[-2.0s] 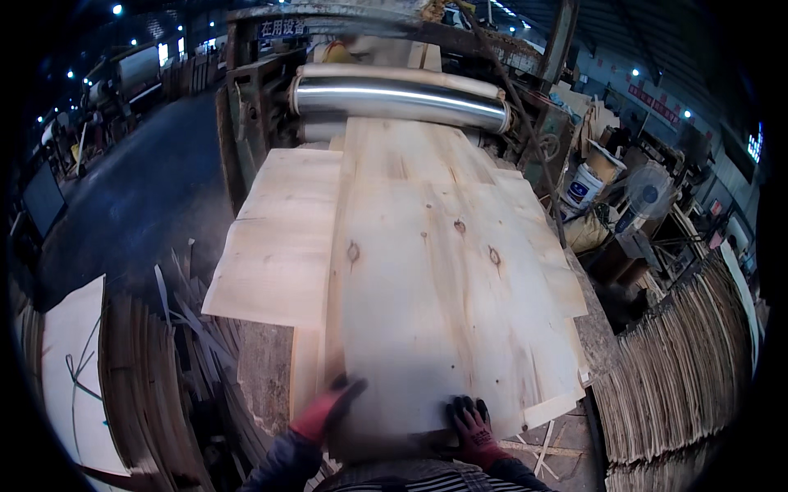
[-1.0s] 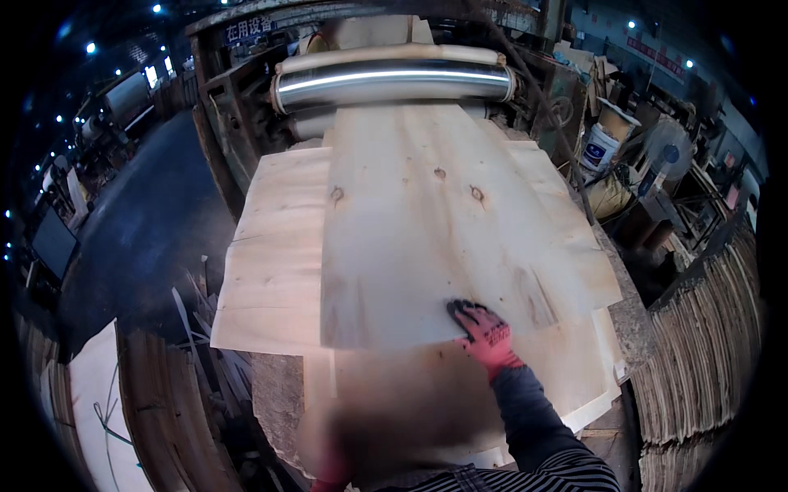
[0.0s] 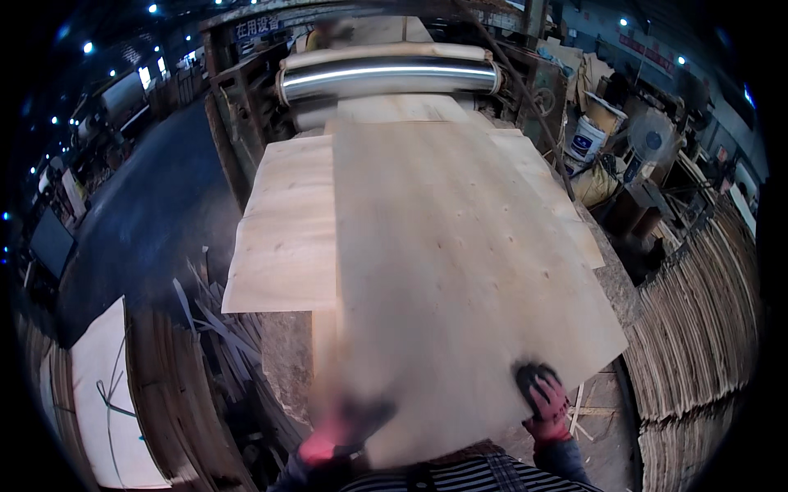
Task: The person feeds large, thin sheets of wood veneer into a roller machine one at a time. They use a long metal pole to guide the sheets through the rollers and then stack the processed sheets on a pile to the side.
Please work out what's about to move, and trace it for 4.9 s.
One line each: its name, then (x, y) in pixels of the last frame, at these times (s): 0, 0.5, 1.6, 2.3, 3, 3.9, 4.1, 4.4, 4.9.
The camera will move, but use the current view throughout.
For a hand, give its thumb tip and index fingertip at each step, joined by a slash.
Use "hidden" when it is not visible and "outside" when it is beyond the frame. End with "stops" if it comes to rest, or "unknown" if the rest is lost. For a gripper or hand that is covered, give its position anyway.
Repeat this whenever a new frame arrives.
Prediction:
tan veneer sheet with small knots: (437, 246) (434, 221) (458, 203) (448, 194) hidden (456, 193) (456, 193) (456, 193) (462, 208)
long metal pole: (523, 89) (523, 89) (523, 89) (523, 89) (523, 93) (536, 111) (535, 111) (536, 117) (534, 124)
left hand: (369, 408)/(359, 408) (352, 390)/(339, 378) (425, 361)/(407, 338) (436, 361)/(411, 340) unknown
right hand: (521, 418)/(525, 389) (457, 409)/(456, 381) (560, 228)/(568, 210) (557, 206)/(570, 200) (556, 202)/(565, 194) (569, 255)/(576, 238) (570, 255)/(577, 238) (570, 257)/(580, 240) (554, 356)/(551, 325)

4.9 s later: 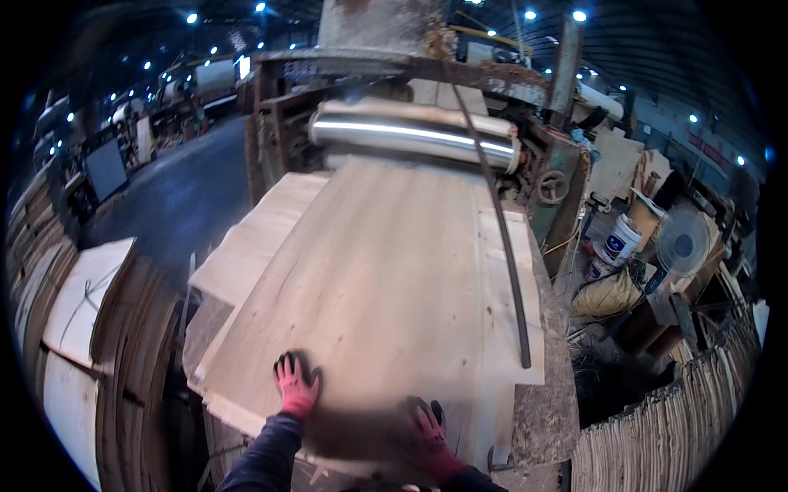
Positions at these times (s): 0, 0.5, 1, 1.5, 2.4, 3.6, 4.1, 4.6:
tan veneer sheet with small knots: (382, 271) (360, 300) (365, 292) (358, 284) (382, 268) stops
left hand: (315, 378)/(295, 356) (254, 462)/(229, 438) (228, 463)/(207, 445) (225, 397)/(208, 373) (135, 435)/(140, 430) unknown
right hand: (395, 446)/(408, 414) (382, 437)/(402, 415) (373, 429)/(401, 413) (382, 439)/(408, 419) (203, 432)/(196, 402) outside unknown

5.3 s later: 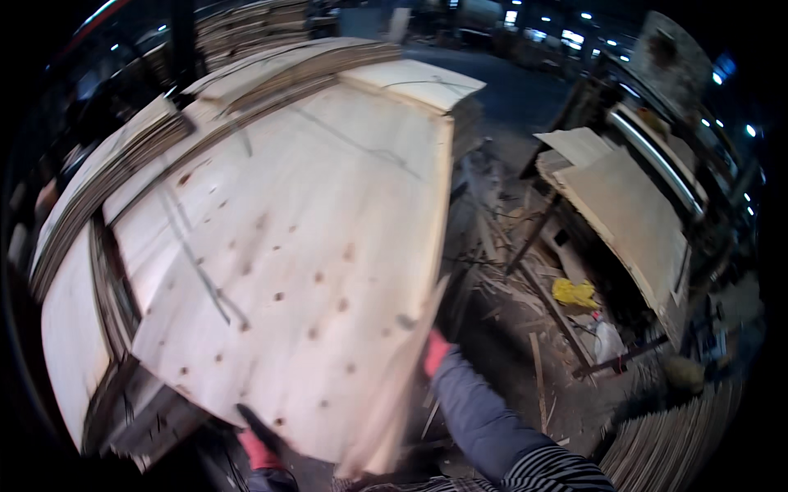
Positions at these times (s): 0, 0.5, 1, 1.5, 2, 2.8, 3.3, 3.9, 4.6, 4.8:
bunch of pale veneer sheets with many small knots: (314, 240) (396, 274) (458, 254) (596, 205) (627, 205) (624, 206) (619, 201) stops
pale veneer with two large dark knots: (154, 234) (154, 234) (154, 234) (154, 234) (154, 234) (154, 234) (154, 234) (259, 209) (313, 151) (338, 166)
left hand: (244, 418)/(254, 417) (291, 403)/(260, 385) (293, 366)/(294, 361) (489, 249)/(480, 246) (572, 179)/(562, 176) (528, 200)/(526, 177) (417, 296)/(391, 286) (164, 332)/(147, 343) (334, 247)/(326, 248) (353, 252)/(347, 257)
right hand: (417, 314)/(406, 314) (549, 341)/(538, 332) (556, 353)/(552, 352) (652, 308)/(647, 308) (672, 259)/(674, 263) (622, 283)/(623, 270) (583, 314)/(584, 289) (403, 275)/(395, 241) (368, 262)/(358, 263) (376, 275)/(357, 276)

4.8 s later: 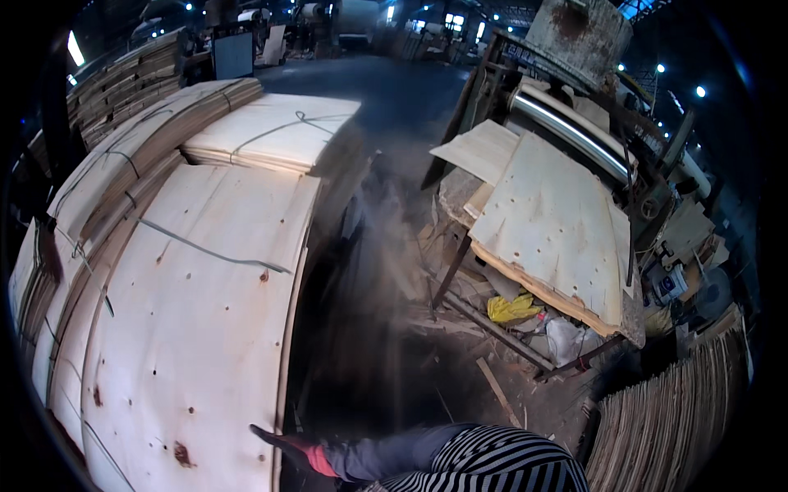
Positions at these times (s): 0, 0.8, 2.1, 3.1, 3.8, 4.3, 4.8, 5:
pale veneer with two large dark knots: (197, 314) (185, 372) (290, 366) (522, 207) (544, 232) (547, 209) stops
right hand: (290, 422)/(271, 426) (280, 448)/(269, 441) (426, 415)/(422, 416) (628, 297)/(623, 296) (593, 388)/(593, 396) (593, 323)/(595, 342) (592, 303)/(612, 300) (578, 282)/(600, 266)

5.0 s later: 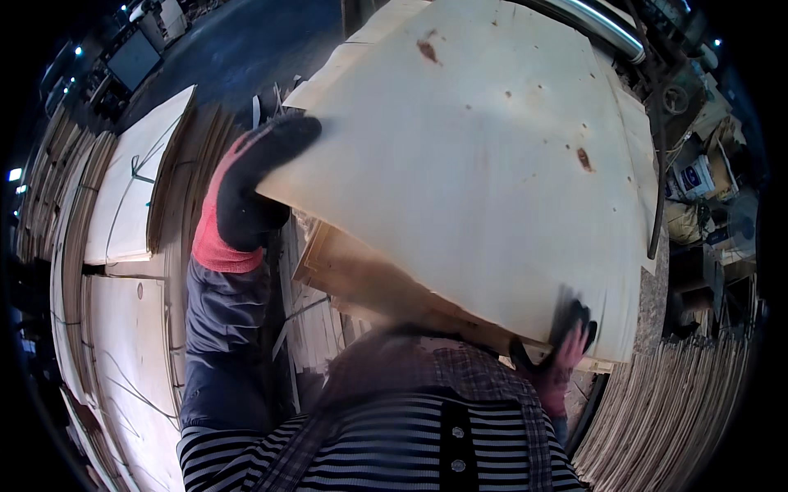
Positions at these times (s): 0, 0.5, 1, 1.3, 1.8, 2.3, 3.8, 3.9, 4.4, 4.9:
pale veneer with two large dark knots: (492, 141) (515, 139) (564, 114) (531, 114) (528, 103) (505, 103) (525, 75) (512, 63) (531, 59) (533, 61)
left hand: (308, 197)/(309, 139) (345, 254)/(325, 218) (341, 229)/(339, 193) (334, 232)/(336, 211) (348, 234)/(348, 210) (354, 238)/(354, 211) (352, 243)/(353, 213) (342, 241)/(339, 218) (358, 240)/(359, 216) (359, 242)/(357, 216)
right hand: (536, 346)/(584, 321) (582, 336)/(596, 308) (554, 326)/(568, 300) (589, 347)/(628, 306) outside unknown

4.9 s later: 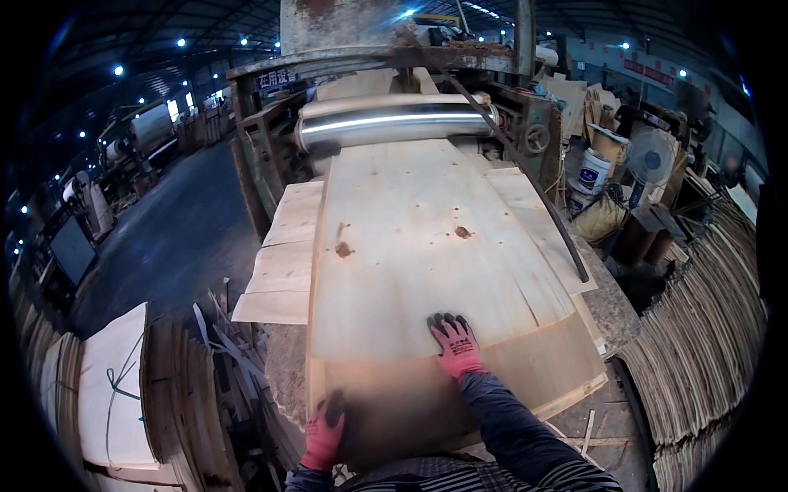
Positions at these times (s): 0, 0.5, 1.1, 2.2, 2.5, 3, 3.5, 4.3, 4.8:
pale veneer with two large dark knots: (409, 228) (409, 227) (412, 226) (365, 216) (378, 186) (365, 176) hidden hidden hidden
plain tan veneer sheet: (394, 391) (394, 391) (394, 391) (394, 391) (394, 391) (388, 291) (334, 313) (373, 190) (310, 225)
grey-streaked veneer sheet: hidden hidden hidden hidden hidden hidden (309, 343) (309, 343) (344, 306)
left hand: (345, 415)/(334, 396) (343, 413)/(335, 394) (344, 412)/(338, 394) (355, 423)/(341, 403) (348, 423)/(334, 400) (348, 413)/(328, 384) (338, 431)/(312, 391) (339, 437)/(322, 405) (371, 440)/(348, 380)
right hand: (436, 356)/(433, 326) (435, 356)/(433, 325) (437, 355)/(434, 325) (450, 336)/(436, 311) (434, 268)/(426, 245) (463, 422)/(460, 378) (524, 426)/(531, 402) (418, 275)/(421, 250) (476, 438)/(475, 407)

